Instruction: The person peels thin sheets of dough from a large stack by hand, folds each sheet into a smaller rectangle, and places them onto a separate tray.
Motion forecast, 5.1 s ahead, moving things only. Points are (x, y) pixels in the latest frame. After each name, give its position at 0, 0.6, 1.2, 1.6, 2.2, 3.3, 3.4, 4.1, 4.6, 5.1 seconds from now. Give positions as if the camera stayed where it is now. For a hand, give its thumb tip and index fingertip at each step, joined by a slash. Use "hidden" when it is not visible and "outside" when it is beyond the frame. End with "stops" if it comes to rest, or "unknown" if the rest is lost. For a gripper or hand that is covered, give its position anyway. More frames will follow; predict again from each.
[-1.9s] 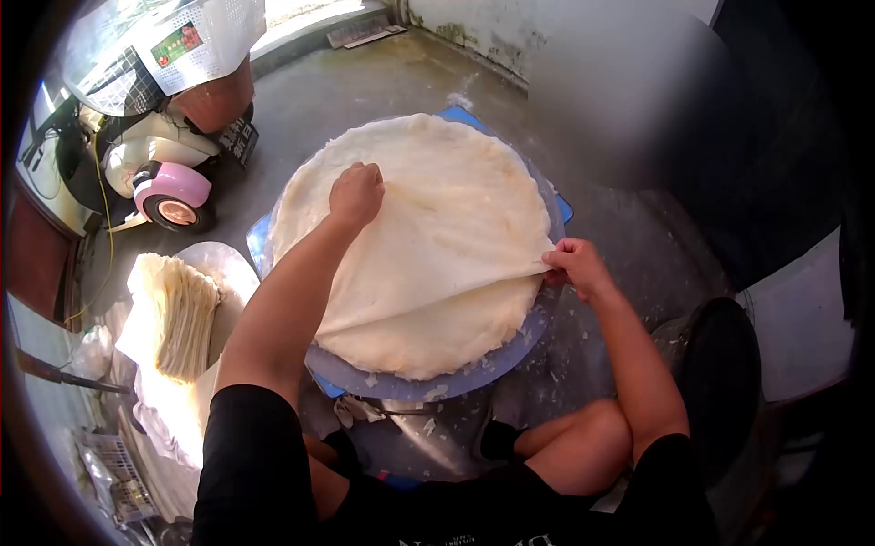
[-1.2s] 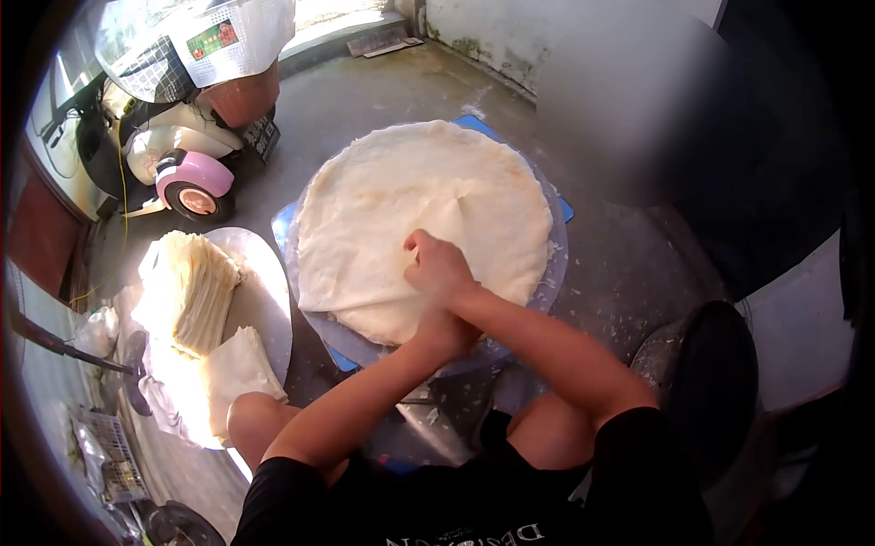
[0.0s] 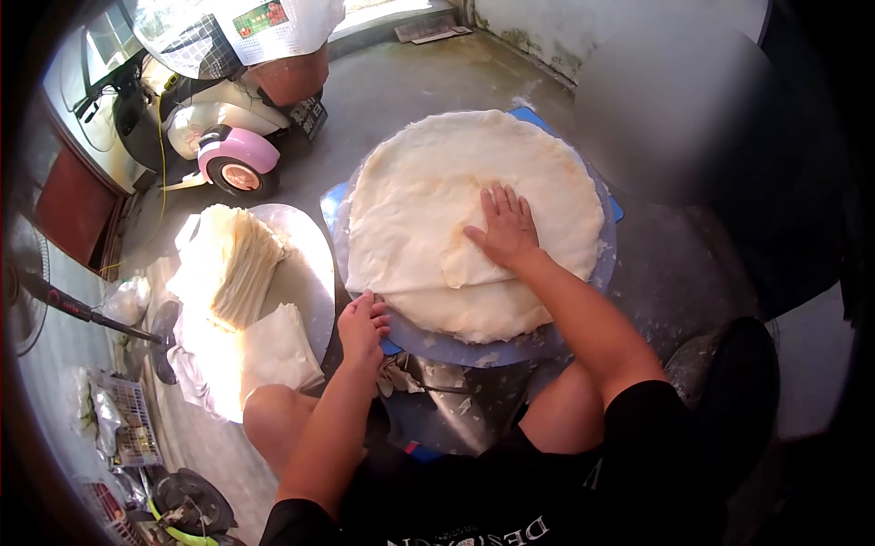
thin pale dough sheet: (431, 243) (471, 235) (485, 233) (480, 232) (301, 252) (269, 361) (258, 364) (273, 356) stops
thin pale dough sheet: (479, 147) (479, 147) (479, 147) (479, 147) (479, 147) (479, 147) (479, 147) (479, 147) (472, 222) (473, 224)
left hand: (367, 288)/(374, 299) (463, 249)/(455, 247) (467, 222)/(455, 186) (456, 216)/(433, 178) (263, 316)/(275, 302) (242, 384)/(226, 377) (240, 383)/(213, 369) (262, 375)/(238, 346) (286, 328)/(277, 296) (460, 307)/(465, 285)
right hand: (468, 229)/(487, 191) (483, 278)/(486, 264) (514, 257)/(531, 237) (505, 259)/(522, 252) (306, 199)/(298, 179) (288, 317)/(282, 295) (286, 316)/(278, 292) (310, 328)/(293, 302) (589, 209)/(591, 197) (591, 198)/(591, 199)

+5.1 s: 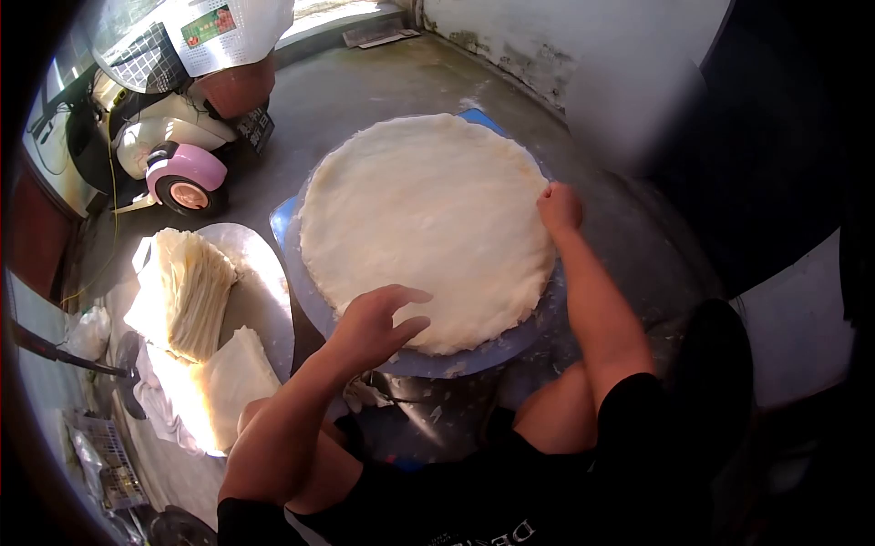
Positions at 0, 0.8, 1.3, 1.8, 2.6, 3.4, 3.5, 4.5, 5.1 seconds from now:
thin pale dough sheet: (427, 232) (420, 231) (410, 230) (383, 214) (324, 337) (421, 155) (438, 106) (430, 231) (436, 244)
left hand: (423, 323)/(425, 299) (422, 336)/(427, 311) (379, 246)/(377, 208) (342, 145)/(343, 126) (109, 226)/(107, 213) (250, 6)/(240, 23) (228, 15)/(226, 20) (333, 213)/(328, 190) (393, 307)/(399, 273)
right hand: (546, 198)/(546, 199) (503, 176)/(501, 173) (395, 214)/(390, 201) (394, 284)/(383, 265) (544, 389)/(522, 345) (615, 25)/(612, 34) (649, 36)/(643, 42) (526, 205)/(531, 205) (547, 270)/(553, 271)

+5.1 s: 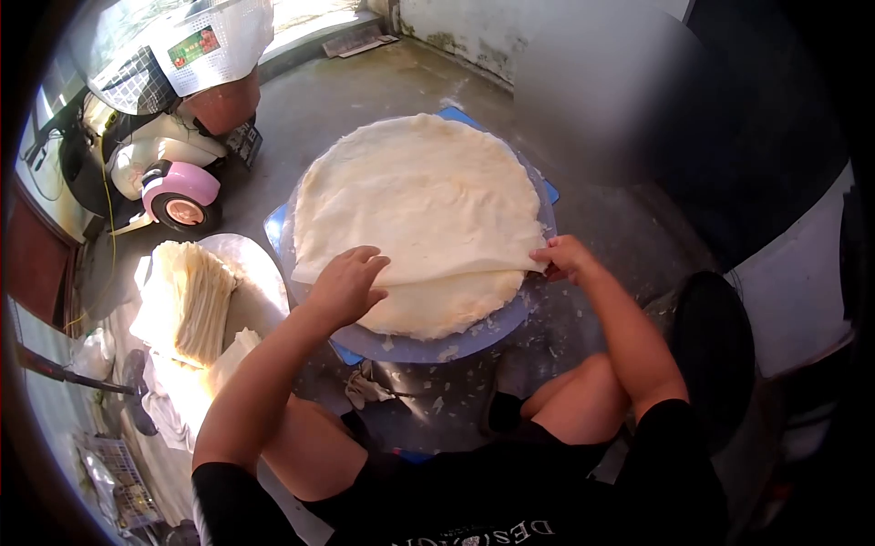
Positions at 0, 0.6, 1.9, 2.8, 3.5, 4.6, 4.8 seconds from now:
thin pale dough sheet: (421, 235) (400, 239) (393, 242) (433, 228) (433, 236) (187, 372) (200, 403)
left hand: (383, 295)/(387, 263) (484, 311)/(479, 276) (315, 274)/(317, 288) (467, 276)/(462, 266) (405, 224)/(406, 201) (230, 411)/(234, 399) (185, 454)/(186, 433)
right hand: (531, 252)/(537, 253) (485, 220)/(483, 213) (429, 236)/(449, 196) (466, 253)/(468, 247) (467, 258)/(482, 249) (150, 334)/(144, 321) (193, 356)/(190, 350)

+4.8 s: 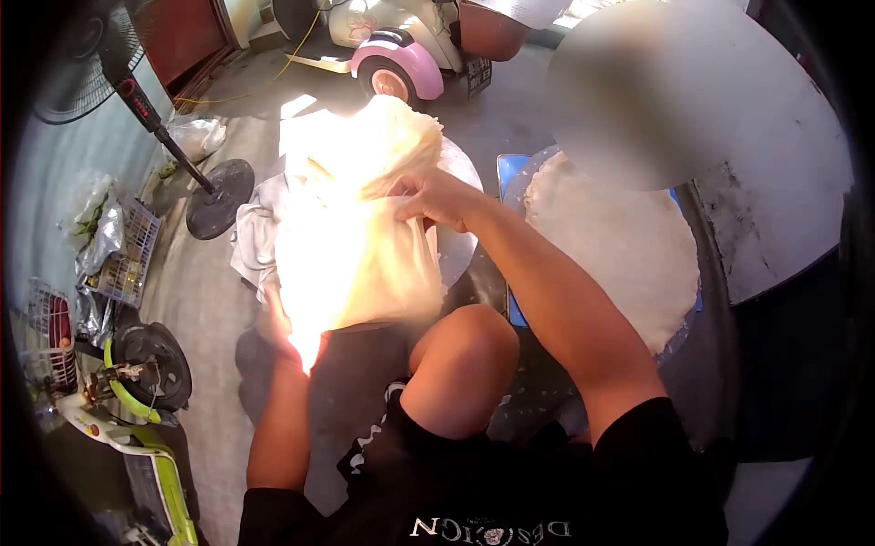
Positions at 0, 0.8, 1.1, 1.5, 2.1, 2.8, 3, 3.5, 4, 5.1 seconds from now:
thin pale dough sheet: (366, 259) (385, 269) (404, 266) (420, 266) stops
thin pale dough sheet: (622, 253) (622, 253) (622, 253) (622, 253) (626, 255) (632, 254) (631, 252) (627, 250) (645, 253) (590, 256)
left hand: (278, 290)/(295, 271) (319, 285)/(304, 263) (379, 294)/(369, 252) (404, 263)/(399, 232) (640, 293)/(650, 284) (635, 306)/(646, 299) (637, 307)/(646, 300) (637, 310)/(648, 302) (637, 313)/(648, 306) (534, 187)/(532, 179)
right hand: (400, 215)/(394, 206) (427, 257)/(435, 224) (446, 253)/(456, 223) (652, 264)/(658, 256) (692, 291)/(694, 289) (691, 282)/(692, 284) (690, 279)/(692, 281) (681, 273)/(685, 276) (682, 257)/(680, 258) (612, 354)/(589, 308)

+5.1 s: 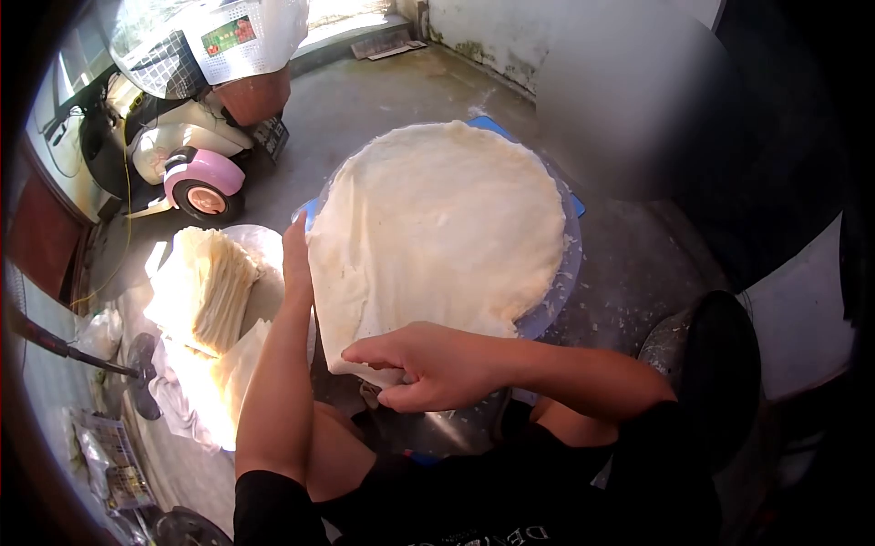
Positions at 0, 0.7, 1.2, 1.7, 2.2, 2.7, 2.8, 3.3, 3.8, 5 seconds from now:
thin pale dough sheet: (376, 273) (416, 254) (438, 226) (472, 210) (463, 273) (449, 242) (455, 243) (454, 247) (472, 217) (460, 249)
left hand: (317, 232)/(317, 222) (177, 198)/(167, 198) (283, 107)/(273, 87) (346, 247)/(339, 228) (355, 366)/(363, 353) (348, 239)/(334, 222) (344, 256)/(326, 241) (348, 284)/(346, 288) (299, 216)/(298, 217) (345, 286)/(338, 254)
right hand: (389, 392)/(347, 356) (678, 310)/(546, 173) (594, 61)/(584, 63) (617, 224)/(614, 216) (589, 326)/(585, 320) (548, 210)/(553, 202) (560, 220)/(565, 209) (572, 262)/(570, 261) (605, 196)/(604, 190) (576, 262)/(572, 253)

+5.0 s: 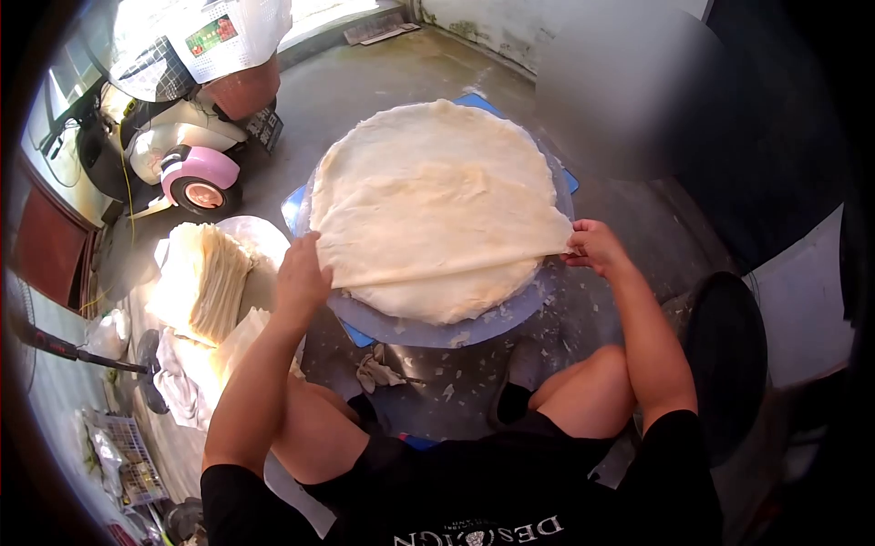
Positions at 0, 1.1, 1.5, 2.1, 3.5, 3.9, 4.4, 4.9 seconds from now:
thin pale dough sheet: (440, 229) (398, 234) (398, 234) (396, 231) (443, 227) (436, 227) (358, 218) (218, 384)
left hand: (329, 271)/(320, 240) (465, 317)/(462, 282) (412, 294)/(387, 268) (322, 275)/(322, 281) (436, 222)/(419, 177) (426, 231)/(409, 188) (234, 280)/(242, 260) (183, 411)/(204, 370)
right hand: (567, 240)/(564, 231) (405, 239)/(422, 212) (435, 240)/(449, 199) (396, 304)/(398, 259) (466, 257)/(472, 251) (466, 248)/(481, 235) (351, 203)/(345, 173) (207, 348)/(194, 334)

